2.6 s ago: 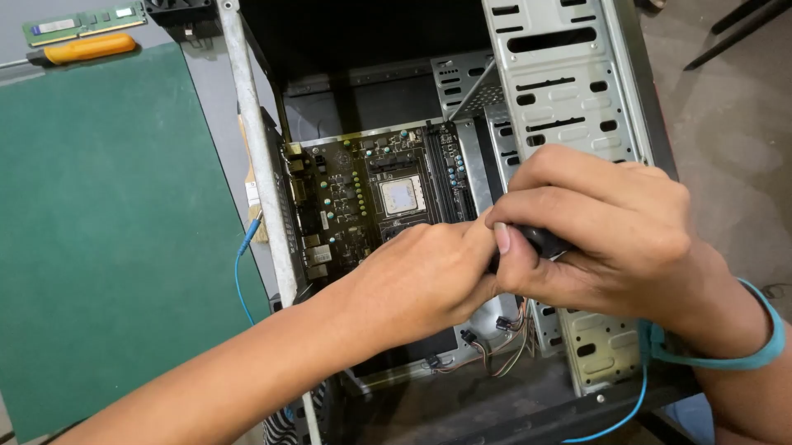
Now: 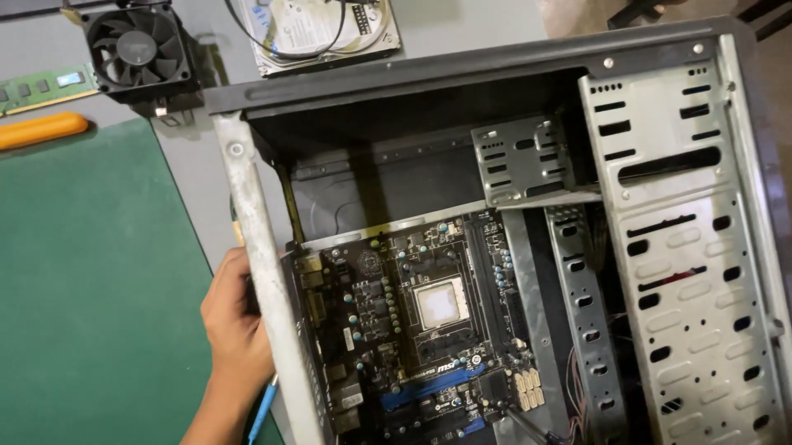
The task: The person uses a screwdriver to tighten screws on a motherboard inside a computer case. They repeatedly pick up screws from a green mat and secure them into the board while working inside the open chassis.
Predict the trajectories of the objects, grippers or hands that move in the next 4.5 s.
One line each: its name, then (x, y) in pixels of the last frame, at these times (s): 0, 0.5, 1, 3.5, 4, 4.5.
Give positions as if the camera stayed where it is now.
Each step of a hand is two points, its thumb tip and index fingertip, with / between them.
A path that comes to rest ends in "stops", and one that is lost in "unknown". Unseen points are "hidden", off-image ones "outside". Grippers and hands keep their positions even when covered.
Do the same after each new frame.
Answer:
left hand: (277, 277)/(281, 258) (277, 265)/(282, 257) (275, 269)/(277, 259) outside outside outside

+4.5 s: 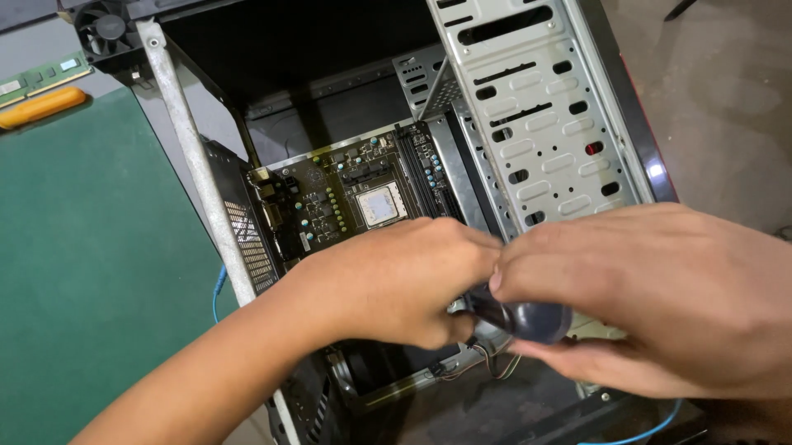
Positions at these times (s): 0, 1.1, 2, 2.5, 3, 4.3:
black-handled screwdriver: (514, 314) (650, 259) (600, 218) (567, 214) (511, 214) (508, 215)
left hand: (470, 332)/(489, 293) (428, 326)/(439, 277) (136, 234)/(143, 236) (106, 233)/(105, 222) (131, 265)/(126, 251) (435, 237)/(469, 193)
right hand: (525, 350)/(505, 298) (676, 282)/(698, 195) (575, 209)/(634, 121) (528, 178)/(570, 121) (466, 193)/(487, 141) (460, 264)/(505, 204)

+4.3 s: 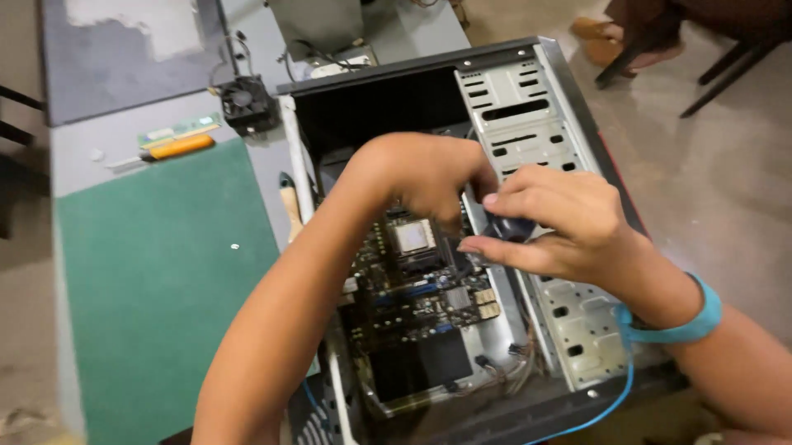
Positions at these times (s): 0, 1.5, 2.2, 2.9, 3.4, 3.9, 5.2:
black-handled screwdriver: (501, 226) (491, 232) (510, 221) (508, 229) (500, 225) (491, 227) (496, 202)
left hand: (453, 245)/(480, 220) (493, 268)/(513, 243) (500, 268)/(514, 231) (482, 266)/(489, 232) (490, 269)/(506, 229) (487, 277)/(511, 229) (495, 259)/(486, 223)
right hand: (466, 247)/(493, 207) (493, 209)/(502, 196) (489, 214)/(524, 201) (493, 215)/(515, 202) (484, 216)/(506, 202) (489, 227)/(486, 198) (473, 216)/(507, 164)

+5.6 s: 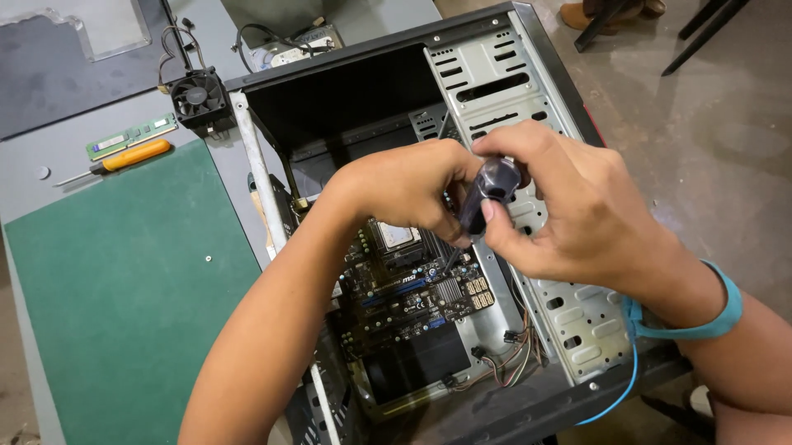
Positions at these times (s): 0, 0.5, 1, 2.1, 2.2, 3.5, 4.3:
black-handled screwdriver: (485, 198) (478, 202) (480, 206) (540, 182) (546, 181) (523, 156) (484, 155)
left hand: (462, 249)/(468, 221) (457, 256)/(450, 225) (455, 271)/(472, 230) (400, 263)/(429, 212) (404, 269)/(431, 217) (216, 257)/(212, 252) (193, 209)/(188, 209)
right hand: (486, 200)/(485, 149) (479, 204)/(477, 165) (470, 232)/(466, 183) (531, 152)/(555, 93) (540, 147)/(565, 92) (511, 127)/(528, 101) (470, 140)/(476, 121)

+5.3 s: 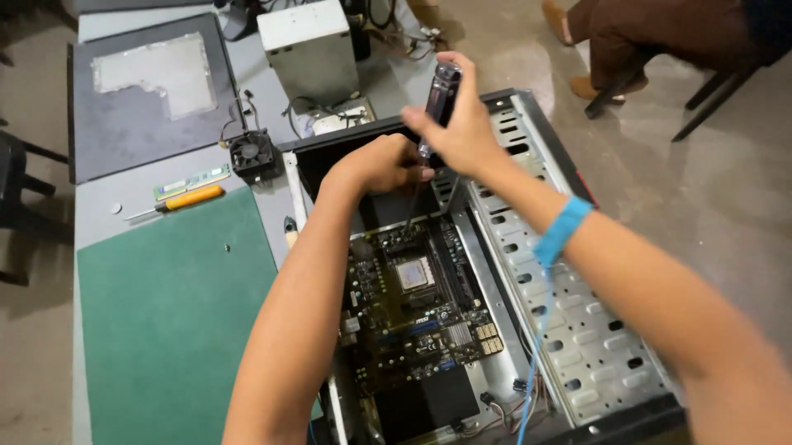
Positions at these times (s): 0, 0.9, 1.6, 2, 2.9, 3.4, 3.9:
black-handled screwdriver: (436, 121) (434, 133) (437, 134) (438, 132) (438, 133) (438, 134) (436, 148)
left hand: (432, 176)/(414, 183) (437, 181)/(411, 179) (437, 180)/(417, 175) (436, 181)/(423, 178) (437, 181)/(427, 171) (436, 182)/(426, 174) (433, 195)/(420, 186)
right hand: (408, 108)/(440, 57) (416, 134)/(436, 115) (417, 135)/(437, 112) (419, 136)/(439, 113) (416, 138)/(437, 115) (416, 139)/(436, 113) (409, 164)/(432, 120)

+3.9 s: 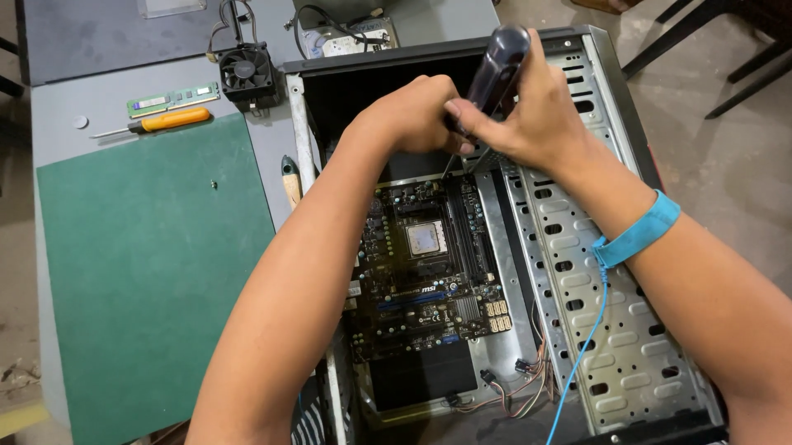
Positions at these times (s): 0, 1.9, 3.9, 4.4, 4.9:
black-handled screwdriver: (485, 93) (491, 109) (497, 108) (499, 100) (492, 99)
left hand: (468, 153)/(454, 140) (491, 102)/(496, 98) (531, 111)/(497, 106) (496, 105)/(476, 103) (510, 130)/(484, 87)
right hand: (449, 110)/(489, 54) (502, 66)/(530, 78) (545, 48)/(592, 103) unknown

